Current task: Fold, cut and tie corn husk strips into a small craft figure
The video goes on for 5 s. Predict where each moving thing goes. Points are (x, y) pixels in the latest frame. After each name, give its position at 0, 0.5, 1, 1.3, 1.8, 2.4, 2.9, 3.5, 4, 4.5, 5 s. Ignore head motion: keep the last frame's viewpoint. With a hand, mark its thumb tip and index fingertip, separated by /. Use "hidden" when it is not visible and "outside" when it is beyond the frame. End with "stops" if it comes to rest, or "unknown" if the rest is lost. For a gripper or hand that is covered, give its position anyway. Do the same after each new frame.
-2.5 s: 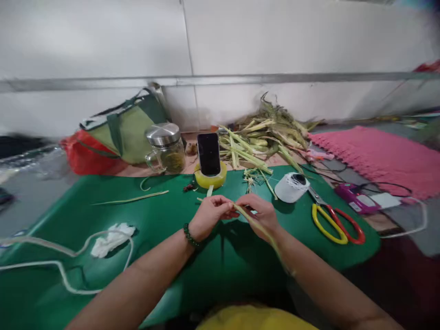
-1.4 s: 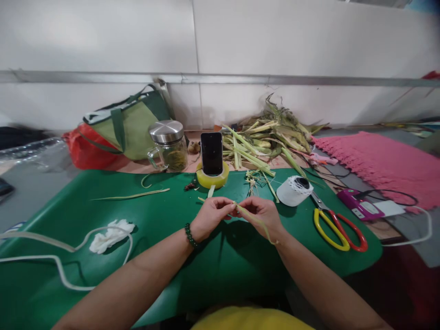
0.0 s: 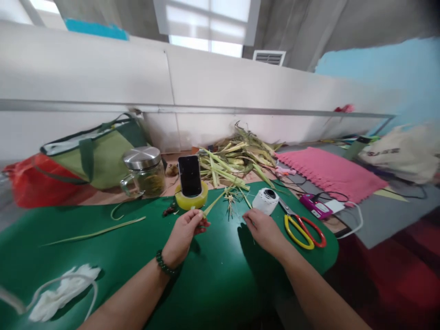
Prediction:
scissors with red and yellow handles: (297, 224) (292, 220) (366, 258) (274, 266) (252, 256) (254, 258) (258, 258) (302, 227) (305, 235) stops
folded corn husk strip: (208, 211) (208, 208) (210, 210) (210, 212) (211, 217) (212, 219) (210, 227) (206, 221) (211, 224) (210, 223) (214, 227)
left hand: (207, 211)/(203, 219) (208, 212)/(204, 216) (210, 212)/(206, 218) (209, 215)/(206, 220) (210, 218)/(210, 221) (211, 219)/(212, 223) (213, 220)/(212, 225) (210, 216)/(208, 222) (214, 219)/(212, 224) (214, 220)/(211, 223) (218, 225)/(213, 228)
right hand: (245, 217)/(242, 222) (298, 227)/(297, 211) (345, 266)/(337, 237) (264, 289)/(260, 244) (242, 278)/(243, 243) (243, 276)/(246, 248) (249, 265)/(252, 252) (298, 227)/(301, 223) (229, 235)/(231, 230) (214, 226)/(212, 227) (216, 226)/(215, 231)

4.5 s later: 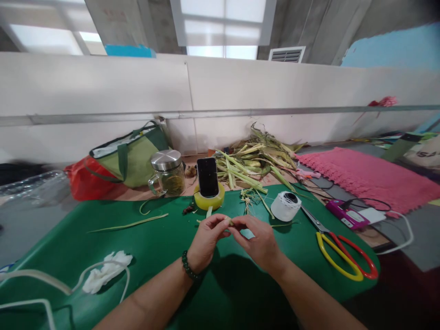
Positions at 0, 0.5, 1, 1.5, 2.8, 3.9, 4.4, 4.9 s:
folded corn husk strip: (229, 223) (233, 228) (223, 216) (221, 205) (222, 214) (223, 215) hidden hidden
corn husk figure with trailing strands: (209, 213) (209, 213) (206, 219) (203, 227) (215, 222) (215, 227) (218, 221) (222, 228)
left hand: (233, 220)/(230, 223) (237, 225)/(232, 228) (225, 215)/(223, 218) (209, 203)/(211, 206) (223, 219)/(220, 217) (224, 217)/(225, 220) (227, 220)/(224, 225) (230, 227)/(227, 230)
right hand: (233, 226)/(231, 227) (235, 227)/(234, 231) (224, 219)/(222, 218) (221, 209)/(223, 212) (224, 208)/(223, 212) (224, 213)/(223, 222) (219, 215)/(223, 220) (230, 222)/(222, 212)

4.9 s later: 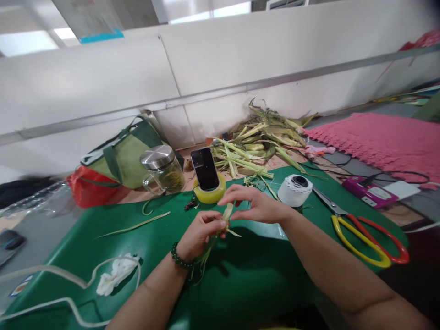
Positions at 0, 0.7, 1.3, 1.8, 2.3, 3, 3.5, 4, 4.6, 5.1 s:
corn husk figure with trailing strands: (221, 225) (218, 236) (215, 234) (219, 227) (217, 225) (217, 226) (219, 230) stops
left hand: (230, 224)/(227, 227) (233, 230)/(230, 235) (231, 226)/(229, 229) (232, 221)/(231, 226) (228, 218)/(228, 223) (230, 220)/(228, 225) (231, 224)/(231, 225) (225, 221)/(227, 221) (229, 216)/(224, 213) (230, 217)/(222, 217)
right hand: (229, 218)/(220, 208) (237, 224)/(227, 226) (227, 224)/(230, 229) (227, 214)/(223, 213) (224, 205)/(230, 209) (221, 217)/(223, 208) (223, 218)/(226, 220) (222, 211)/(227, 217) (223, 209)/(228, 213) (224, 209)/(230, 210)

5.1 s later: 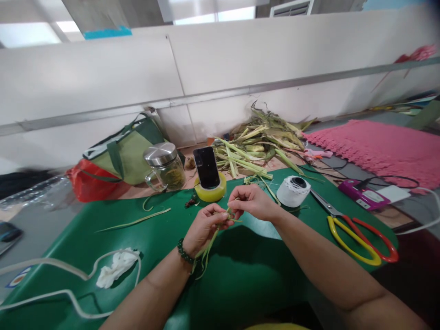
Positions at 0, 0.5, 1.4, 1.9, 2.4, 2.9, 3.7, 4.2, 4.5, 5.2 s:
corn husk figure with trailing strands: (220, 225) (221, 230) (211, 221) (214, 224) (203, 217) (199, 218) (197, 211) (214, 220) (215, 223) (221, 223)
left hand: (231, 213)/(223, 214) (235, 222)/(231, 219) (225, 212)/(220, 210) (227, 226)/(222, 226) (215, 210)/(213, 209) (210, 209)/(205, 208) (207, 201)/(203, 200) (227, 214)/(220, 214) (229, 213)/(225, 211) (234, 225)/(226, 215)
right hand: (225, 206)/(231, 207) (228, 212)/(233, 211) (257, 195)/(258, 200) (233, 209)/(239, 213) (242, 191)/(237, 190) (229, 211)/(230, 212) (235, 193)/(238, 197) (224, 214)/(222, 211) (218, 205)/(225, 209) (223, 214)/(226, 219)

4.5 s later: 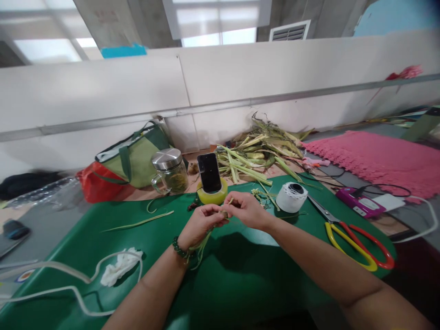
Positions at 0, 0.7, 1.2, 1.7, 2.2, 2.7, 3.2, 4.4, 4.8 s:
corn husk figure with trailing strands: (217, 224) (222, 225) (218, 219) (224, 223) (215, 214) (222, 217) (222, 220) (231, 226) (222, 222)
spool of white thread: (291, 197) (287, 198) (288, 198) (285, 196) (286, 197) (286, 197) (285, 198) stops
left hand: (230, 215)/(226, 213) (235, 227)/(227, 218) (226, 212)/(221, 210) (233, 224)/(227, 220) (223, 211)/(219, 209) (230, 218)/(226, 209) (229, 219)/(225, 213) (236, 227)/(227, 216) (229, 220)/(223, 207)
right hand: (220, 207)/(226, 211) (224, 216)/(227, 221) (226, 217)/(235, 224) (226, 212)/(228, 219) (229, 218)/(228, 223) (226, 207)/(231, 212) (228, 210)/(229, 215) (227, 209)/(229, 214) (226, 218)/(228, 223)

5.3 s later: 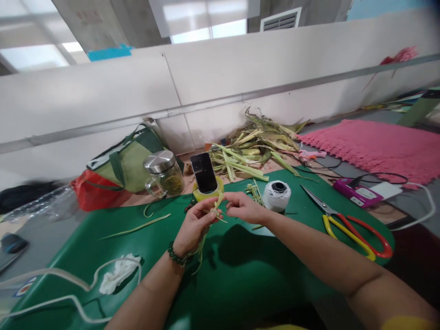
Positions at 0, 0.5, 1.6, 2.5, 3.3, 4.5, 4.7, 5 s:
corn husk figure with trailing strands: (214, 213) (218, 216) (219, 218) (215, 216) (214, 218) (204, 214) (205, 215) (210, 221)
left hand: (220, 212)/(218, 201) (224, 216)/(223, 200) (225, 217)/(226, 219) (220, 211)/(220, 213) (225, 215)/(222, 212) (212, 204)/(209, 205) (214, 205)/(212, 206) (219, 210)/(218, 209)
right hand: (221, 215)/(217, 212) (219, 206)/(227, 209) (219, 209)/(227, 211) (221, 214)/(222, 215) (214, 209)/(224, 211) (228, 197)/(233, 199) (224, 199)/(231, 202) (222, 202)/(233, 203)

